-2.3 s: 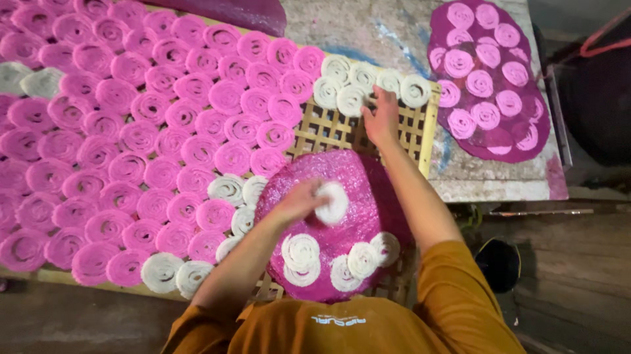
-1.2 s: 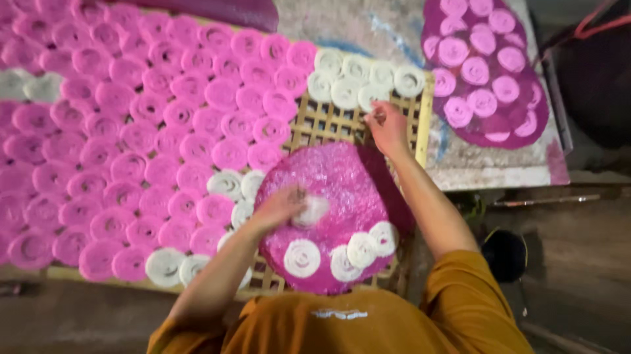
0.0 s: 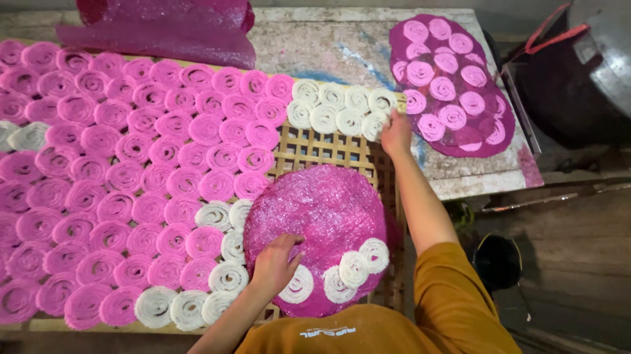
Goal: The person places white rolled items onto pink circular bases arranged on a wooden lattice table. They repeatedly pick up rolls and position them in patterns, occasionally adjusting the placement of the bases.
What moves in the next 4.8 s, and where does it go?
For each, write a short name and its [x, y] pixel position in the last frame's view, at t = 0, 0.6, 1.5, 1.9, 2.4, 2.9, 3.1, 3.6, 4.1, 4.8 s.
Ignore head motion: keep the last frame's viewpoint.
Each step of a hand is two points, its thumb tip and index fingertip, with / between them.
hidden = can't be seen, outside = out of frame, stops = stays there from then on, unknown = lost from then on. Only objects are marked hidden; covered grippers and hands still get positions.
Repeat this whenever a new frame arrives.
white spiral roll: [296, 284] [286, 286] [303, 250] [293, 225] [334, 144] [333, 132] [327, 130] stops
white spiral roll: [374, 255] [362, 247] [326, 144] [302, 136] [301, 130] stops
white spiral roll: [354, 268] [354, 268] [354, 268] [354, 268] [354, 268] [354, 268] [354, 268] [366, 250] [364, 131] [356, 131]
white spiral roll: [338, 284] [338, 284] [338, 284] [338, 284] [338, 284] [338, 284] [338, 284] [342, 285] [325, 222] [398, 152]
round magenta mesh sheet: [315, 239] [315, 239] [315, 239] [315, 239] [315, 239] [315, 239] [315, 239] [315, 239] [315, 239] [353, 245]
left hand: [302, 255]/[300, 240] [281, 286]/[282, 272] [302, 254]/[301, 246] [293, 227]/[290, 221] [325, 193]/[322, 179] [298, 212]/[296, 201] [325, 256]/[323, 243] [339, 270]/[338, 260] [314, 216]/[314, 204] [319, 188]/[313, 171]
right hand: [384, 123]/[388, 108] [368, 267]/[362, 248] [332, 142]/[330, 132] [309, 138]/[316, 117] [345, 145]/[341, 136] [345, 131]/[346, 119] [339, 192]/[337, 185] [378, 235]/[372, 227] [367, 131]/[367, 124] [397, 147]/[395, 141]

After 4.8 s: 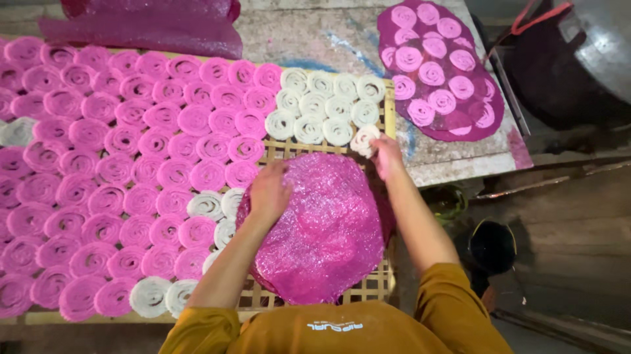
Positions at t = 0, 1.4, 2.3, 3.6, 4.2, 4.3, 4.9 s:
white spiral roll: [366, 141] [354, 122] [340, 123] [312, 153] stops
white spiral roll: hidden hidden [345, 202] [338, 209] [360, 160] [338, 150] [315, 137]
round magenta mesh sheet: [315, 226] [299, 223] [179, 201] [73, 191] [93, 199] stops
left hand: [292, 182]/[285, 165] [252, 184]/[248, 179] [105, 197]/[94, 196] [28, 208]/[27, 195] [211, 204]/[188, 171] [248, 225]/[245, 212] [306, 273]/[314, 263]
right hand: [371, 139]/[369, 134] [364, 119]/[366, 110] [360, 127]/[362, 120] [339, 203]/[334, 191] [364, 152]/[354, 150] [342, 147]/[339, 142] [322, 140]/[327, 124]

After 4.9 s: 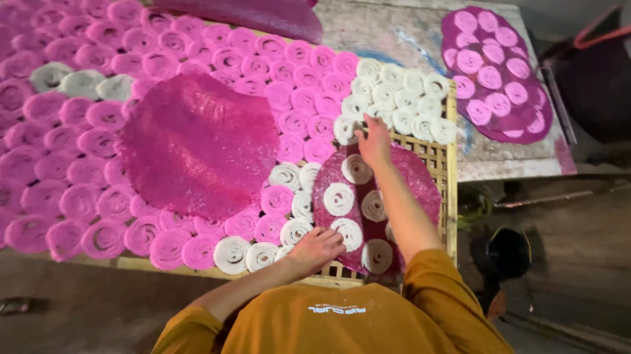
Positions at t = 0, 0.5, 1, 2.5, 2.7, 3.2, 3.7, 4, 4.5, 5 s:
white spiral roll: [347, 129] [258, 122] stops
white spiral roll: [357, 169] [357, 169] [345, 189] [173, 139] [195, 144] [299, 125] [284, 131] stops
white spiral roll: [339, 199] [339, 199] [326, 213] [139, 147] [139, 147] [140, 147] [238, 159] [314, 136] stops
white spiral roll: [374, 206] [374, 206] [364, 224] [132, 180] [132, 180] [132, 180] [132, 180] [149, 180] [148, 173] [340, 148]
white spiral roll: [368, 227] [368, 227] [387, 243] [123, 221] [123, 221] [123, 221] [123, 221] [123, 221] [123, 221] [152, 226]
white spiral roll: [346, 234] [346, 234] [332, 254] [74, 181] stops
white spiral roll: [377, 256] [377, 256] [362, 276] hidden [86, 222] stops
round dark red mesh sheet: [375, 208] [349, 207] [363, 224] [160, 188] [149, 183] stops
left hand: [332, 256]/[341, 247] [304, 259]/[302, 243] [321, 242]/[311, 221] [207, 137]/[203, 126] [229, 151]/[224, 139] [141, 152]/[123, 142] [224, 170]/[223, 153] [155, 177]/[142, 152] [175, 177]/[167, 169] [161, 223]/[154, 200]
right hand: [358, 132]/[365, 117] [402, 216]/[415, 201] [404, 189]/[418, 176] [244, 163]/[242, 159] [254, 146]/[245, 147] [312, 127]/[318, 114] [267, 149]/[259, 146] [320, 135]/[327, 127] [282, 152]/[276, 158] [349, 150]/[357, 141]

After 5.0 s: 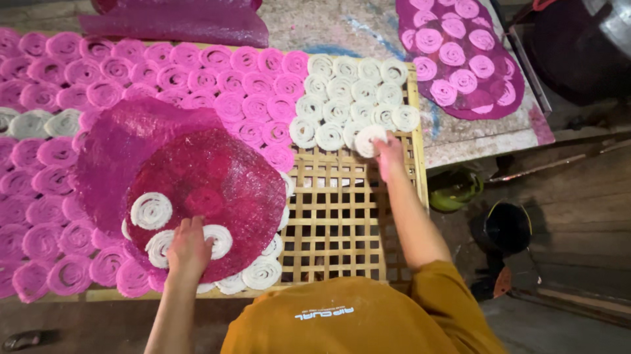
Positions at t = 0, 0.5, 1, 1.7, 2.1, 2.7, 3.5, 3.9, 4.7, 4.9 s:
white spiral roll: [371, 141] [389, 131] stops
white spiral roll: [216, 241] [251, 202] [396, 132] [423, 128] stops
white spiral roll: [151, 210] [151, 210] [150, 205] [194, 181] [294, 159] [305, 155] [324, 144] stops
white spiral roll: [162, 249] [162, 249] [162, 249] [162, 249] [168, 247] [176, 245] [312, 172] [295, 170] [326, 170] [326, 170]
white spiral roll: hidden hidden hidden hidden hidden hidden hidden [277, 172] [333, 144] [361, 149]
white spiral roll: hidden hidden hidden hidden hidden hidden hidden [241, 152] [241, 152] [255, 148]
round dark red mesh sheet: [207, 204] [207, 204] [207, 204] [207, 204] [207, 204] [207, 204] [219, 198] [159, 175] [83, 186] [83, 186]
left hand: [211, 238]/[201, 217] [259, 211]/[252, 198] [145, 204]/[115, 201] [207, 185]/[199, 176] [191, 218]/[178, 207] [186, 233]/[181, 223] [284, 220]/[280, 205] [128, 190]/[122, 188] [206, 161]/[201, 146] [254, 159]/[246, 141]
right hand: [375, 141]/[379, 131] [328, 162]/[330, 164] [399, 135]/[400, 125] [296, 170]/[289, 167] [305, 150]/[302, 143] [315, 152]/[318, 135] [327, 167]/[329, 151] [304, 172]/[303, 160] [351, 137]/[345, 133] [366, 144]/[370, 137]

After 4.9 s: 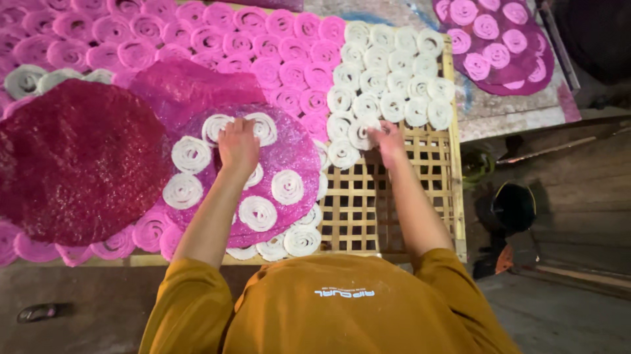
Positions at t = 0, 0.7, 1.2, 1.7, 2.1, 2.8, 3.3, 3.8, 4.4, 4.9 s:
white spiral roll: [260, 129] [314, 146] [338, 155] [356, 159] [357, 157] [366, 152] stops
white spiral roll: [218, 129] [302, 144] [319, 165] [308, 170] [318, 164] [391, 132] [387, 127] stops
white spiral roll: [287, 187] [287, 187] [287, 187] [287, 187] [287, 187] [287, 187] [292, 187] [374, 154] [389, 151] [389, 151]
white spiral roll: [252, 174] [252, 174] [252, 174] [252, 174] [252, 174] [252, 174] [252, 174] [230, 170] [331, 176] [399, 132]
left hand: [257, 141]/[249, 122] [298, 154]/[294, 146] [316, 171]/[316, 151] [296, 175]/[298, 166] [308, 169]/[308, 161] [278, 185]/[273, 166] [287, 188]/[284, 180] [231, 172]/[215, 149] [313, 194]/[304, 175] [228, 216]/[222, 205]
right hand: [369, 129]/[373, 121] [331, 149]/[318, 153] [348, 162]/[348, 152] [361, 158]/[361, 148] [354, 157]/[360, 145] [388, 135]/[389, 122] [371, 144]/[370, 140] [375, 156]/[376, 143] [345, 167]/[334, 167] [398, 137]/[407, 124]

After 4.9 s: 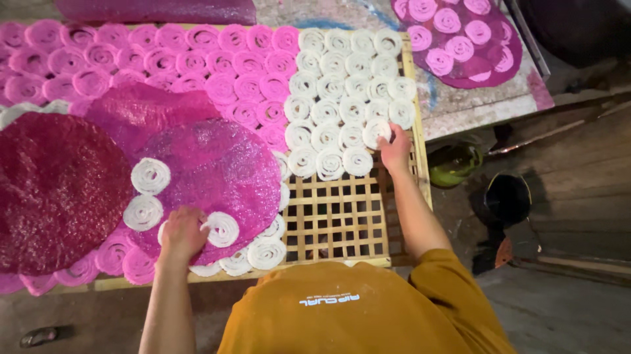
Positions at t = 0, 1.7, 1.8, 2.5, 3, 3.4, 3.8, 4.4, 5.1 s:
white spiral roll: [168, 232] [390, 136] stops
white spiral roll: [221, 229] [221, 229] [221, 229] [221, 229] [221, 229] [221, 229] [142, 242] [173, 230] [281, 192]
white spiral roll: [150, 176] [232, 150] [256, 152] [390, 164] [373, 164] [363, 167] stops
white spiral roll: [143, 212] [248, 167] [270, 170] [322, 192] [319, 198] [343, 207] [384, 165] [375, 173] [375, 173]
left hand: [207, 228]/[201, 217] [239, 175]/[222, 157] [256, 183]/[242, 165] [317, 212]/[319, 192] [306, 201]/[303, 188] [341, 237]/[337, 219] [176, 210]/[150, 197] [193, 230]/[186, 218] [162, 227]/[132, 209]
right hand: [380, 137]/[388, 123] [283, 176]/[271, 173] [287, 174]/[274, 174] [389, 167]/[392, 151] [375, 167]/[383, 150] [350, 209]/[337, 209] [384, 169]/[390, 156] [307, 210]/[299, 202] [315, 176]/[317, 160]

